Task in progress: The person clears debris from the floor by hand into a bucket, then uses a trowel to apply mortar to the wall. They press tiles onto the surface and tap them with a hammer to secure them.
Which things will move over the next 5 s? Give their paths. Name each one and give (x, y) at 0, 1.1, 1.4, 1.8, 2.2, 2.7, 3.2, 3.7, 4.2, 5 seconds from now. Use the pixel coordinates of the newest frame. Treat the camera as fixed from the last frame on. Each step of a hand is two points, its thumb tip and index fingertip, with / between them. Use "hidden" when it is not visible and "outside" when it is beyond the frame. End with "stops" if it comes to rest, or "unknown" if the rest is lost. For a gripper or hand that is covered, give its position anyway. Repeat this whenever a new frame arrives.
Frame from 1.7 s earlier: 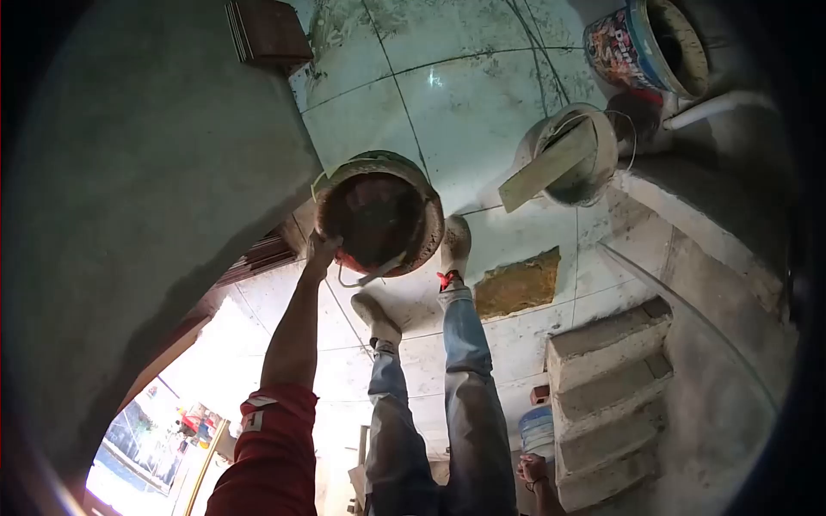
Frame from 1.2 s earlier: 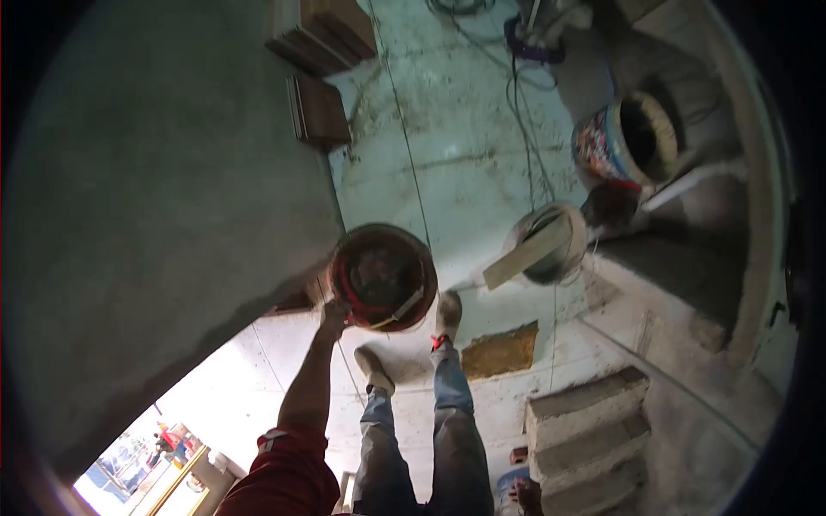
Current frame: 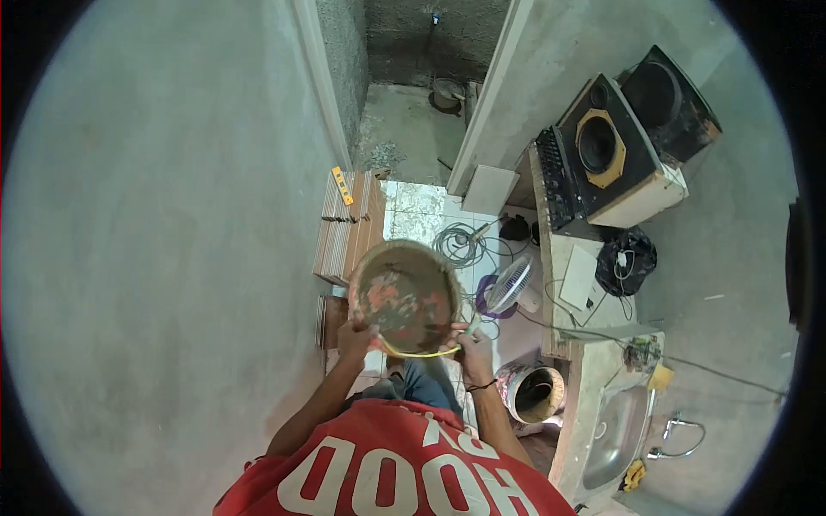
mortar-stained orange bucket with yellow handle: (404, 298) (430, 95) (447, 80) (452, 68) (446, 74) (407, 61) (401, 123) (412, 151) stops
wooden-handled trowel: hidden (454, 88) (454, 88) (454, 88) (452, 87) (450, 87) (448, 87) (456, 92) (461, 87) (472, 113)
left hand: (375, 328)/(371, 327) (357, 173)/(351, 180) (355, 27)/(352, 25) outside outside/(314, 0) (369, 58)/(369, 63) (404, 111)/(405, 112) (413, 136)/(412, 140) (414, 140)/(415, 145) (417, 141)/(420, 144)
right hand: (457, 334)/(454, 326) (447, 94)/(445, 95) (464, 72)/(466, 77) (464, 53)/(461, 52) (451, 60)/(450, 61) (411, 54)/(412, 54) (452, 85)/(453, 86) (455, 91)/(456, 89) (463, 90)/(465, 87) (472, 117)/(473, 115)

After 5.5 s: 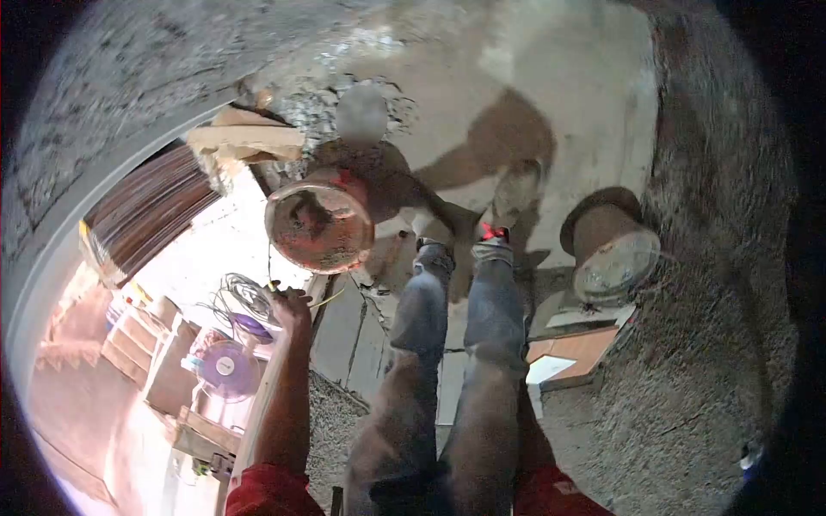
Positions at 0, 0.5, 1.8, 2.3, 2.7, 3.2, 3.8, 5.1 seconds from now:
mortar-stained orange bucket with yellow handle: (320, 223) (276, 235) (295, 241) (295, 241) (295, 241) (300, 267) (340, 256) (351, 263)
wooden-handled trowel: (567, 309) (610, 303) (327, 73) (313, 88) (313, 88) (313, 88) (318, 78) (331, 117)
folded cardboard with red print: (248, 137) (248, 137) (309, 248) (330, 191) (334, 182) (337, 254) stops
long brown cardboard strips: hidden (222, 164) (222, 164) (222, 164) (229, 161) (230, 209) (341, 248) (341, 248)
handful of gray rubble: (346, 105) (346, 105) (346, 105) (346, 105) (346, 105) (346, 105) (346, 105) (319, 113)
left hand: (290, 288)/(281, 282) (224, 254)/(213, 249) (304, 267)/(299, 263) (315, 217)/(308, 219) (318, 190)/(310, 190) (315, 302)/(313, 314) (350, 300)/(361, 294) (290, 138)/(272, 163)
right hand: (506, 341)/(511, 343) (603, 357)/(609, 342) (350, 71)/(351, 52) (227, 167)/(197, 184) (234, 160)/(211, 182) (233, 253)/(224, 253) (339, 70)/(322, 55) (344, 109)/(334, 107)

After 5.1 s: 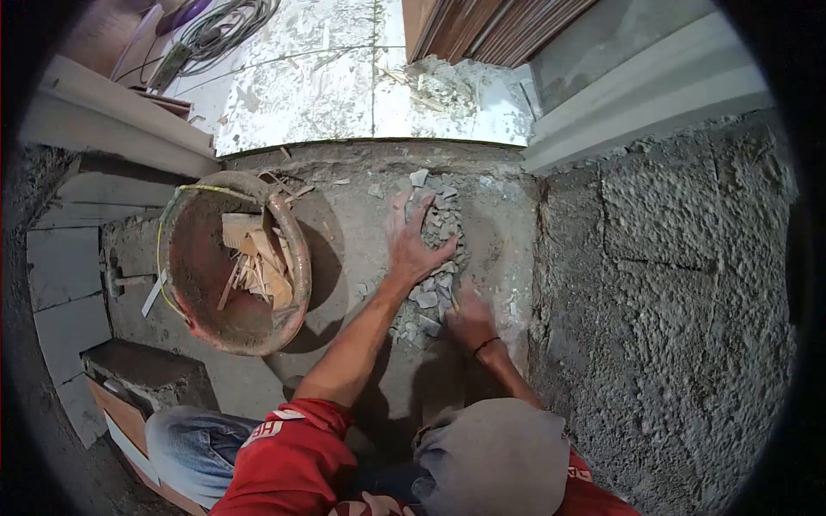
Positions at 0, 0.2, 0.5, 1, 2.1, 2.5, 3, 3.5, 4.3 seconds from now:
wooden-handled trowel: (444, 275) (443, 265) (416, 259) (321, 286) (511, 244) (479, 270) (476, 259) stops
handful of gray rubble: (439, 232) (435, 230) (386, 222) (234, 303) (238, 290) stops
left hand: (453, 236)/(432, 194) (450, 242)/(434, 213) (407, 227)/(373, 191) (166, 302)/(147, 286) (341, 184)/(298, 175) (413, 227)/(389, 202) (385, 255)/(368, 234) (249, 250)/(243, 229) (270, 259)/(263, 244)
right hand: (456, 308)/(460, 291) (441, 310)/(450, 293) (419, 335)/(433, 304) (396, 316)/(378, 297) (499, 276)/(508, 277) (485, 305)/(496, 293) (482, 250)/(488, 249) (412, 262)/(414, 255) (381, 238)/(382, 233)

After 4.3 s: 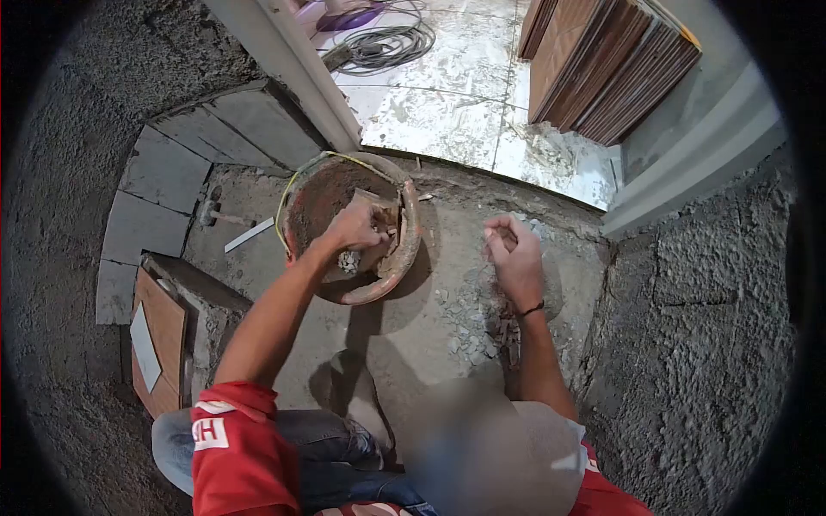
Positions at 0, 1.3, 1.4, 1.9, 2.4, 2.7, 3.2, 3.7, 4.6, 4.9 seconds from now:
folded cardboard with red print: (386, 250) (386, 250) (386, 250) (386, 250) (393, 237) (391, 213) (342, 201) (348, 148) (555, 161) (551, 164)
long brown cardboard strips: (382, 217) (446, 191) (492, 204) (564, 152) (521, 182) (532, 176) (537, 183) stops
left hand: (384, 232)/(381, 222) (465, 150)/(460, 141) (488, 141)/(478, 121) (363, 230)/(360, 214) (378, 273)/(390, 229) (379, 260)/(383, 232) (329, 203)/(337, 185) (331, 139)/(347, 122) (366, 225)/(370, 217) (357, 227)/(358, 221)
right hand: (489, 230)/(489, 229) (418, 202)/(429, 196) (481, 186)/(479, 187) (573, 157)/(570, 166) (553, 165)/(559, 158) (528, 194)/(527, 170) (499, 114)/(482, 79) (368, 142)/(386, 125) (548, 204)/(536, 165) (558, 186)/(550, 158)

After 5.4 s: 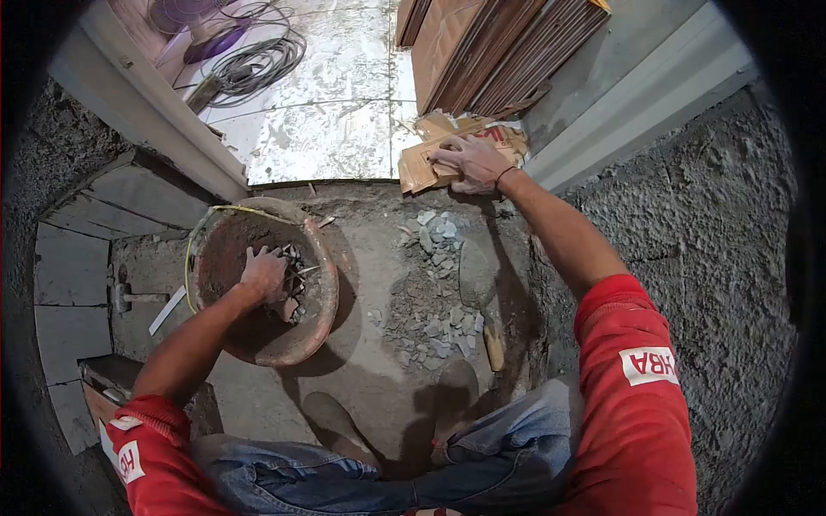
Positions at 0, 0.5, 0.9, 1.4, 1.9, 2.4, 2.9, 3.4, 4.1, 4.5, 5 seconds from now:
folded cardboard with red print: (458, 155) (454, 137) (463, 141) stops
thin pale scrap strip: (306, 271) (305, 276) (285, 251) (335, 149) (453, 165) stops
small pale slivers: hidden hidden hidden hidden hidden hidden (281, 271) (269, 276) (263, 266) (256, 200) (338, 212)
left hand: (280, 270)/(278, 263) (278, 276)/(277, 258) (252, 263)/(250, 257) (268, 215)/(272, 227) (291, 294)/(295, 281) (280, 280)/(281, 273) (273, 280)/(271, 270) (266, 279)/(262, 280) (262, 274)/(259, 269) (266, 210)/(266, 207) (331, 214)/(328, 217)
right hand: (458, 181)/(434, 156) (474, 142)/(471, 114) (424, 119)/(421, 89) (326, 168)/(326, 144) (408, 227)/(409, 225) (395, 226)/(397, 227) (329, 224)/(329, 223) (314, 201)/(314, 195) (348, 164)/(355, 156) (400, 146)/(396, 108) (354, 223)/(360, 213)

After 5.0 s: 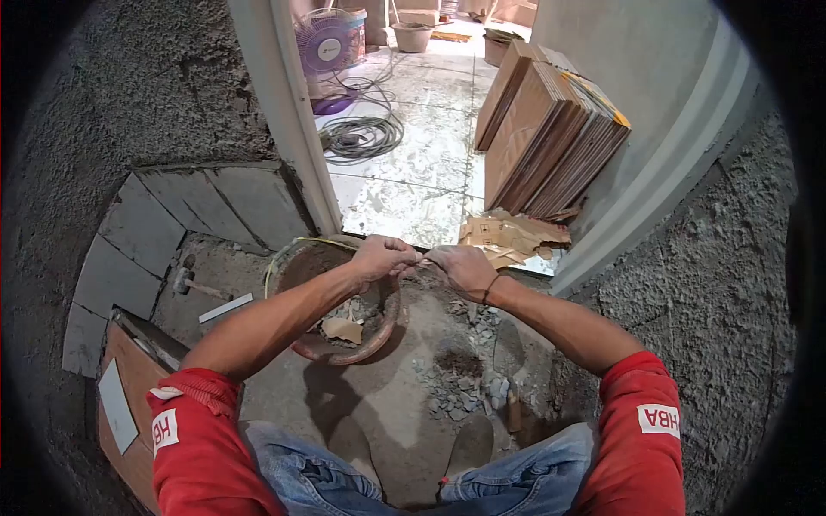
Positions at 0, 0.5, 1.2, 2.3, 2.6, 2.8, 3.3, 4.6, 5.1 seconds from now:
small torn cardboard scrap: (342, 330) (342, 330) (342, 330) (343, 324) (341, 287) (354, 245) (481, 240) (472, 332) (472, 332)
small pale slivers: (423, 259) (519, 225) hidden hidden hidden hidden hidden hidden hidden
left hand: (420, 258)/(416, 261) (350, 293)/(345, 290) (346, 329)/(358, 316) (335, 323)/(339, 314) (329, 288)/(339, 274) (341, 248)/(346, 240) (432, 245)/(426, 224) (502, 236)/(498, 234) (496, 268)/(496, 255)
right hand: (434, 268)/(438, 263) (518, 238)/(518, 222) (467, 302)/(466, 298) (466, 296)/(467, 293) (461, 263)/(462, 277) (454, 237)/(449, 244) (474, 236)/(474, 229) (458, 152)/(454, 162) (437, 173)/(441, 172)

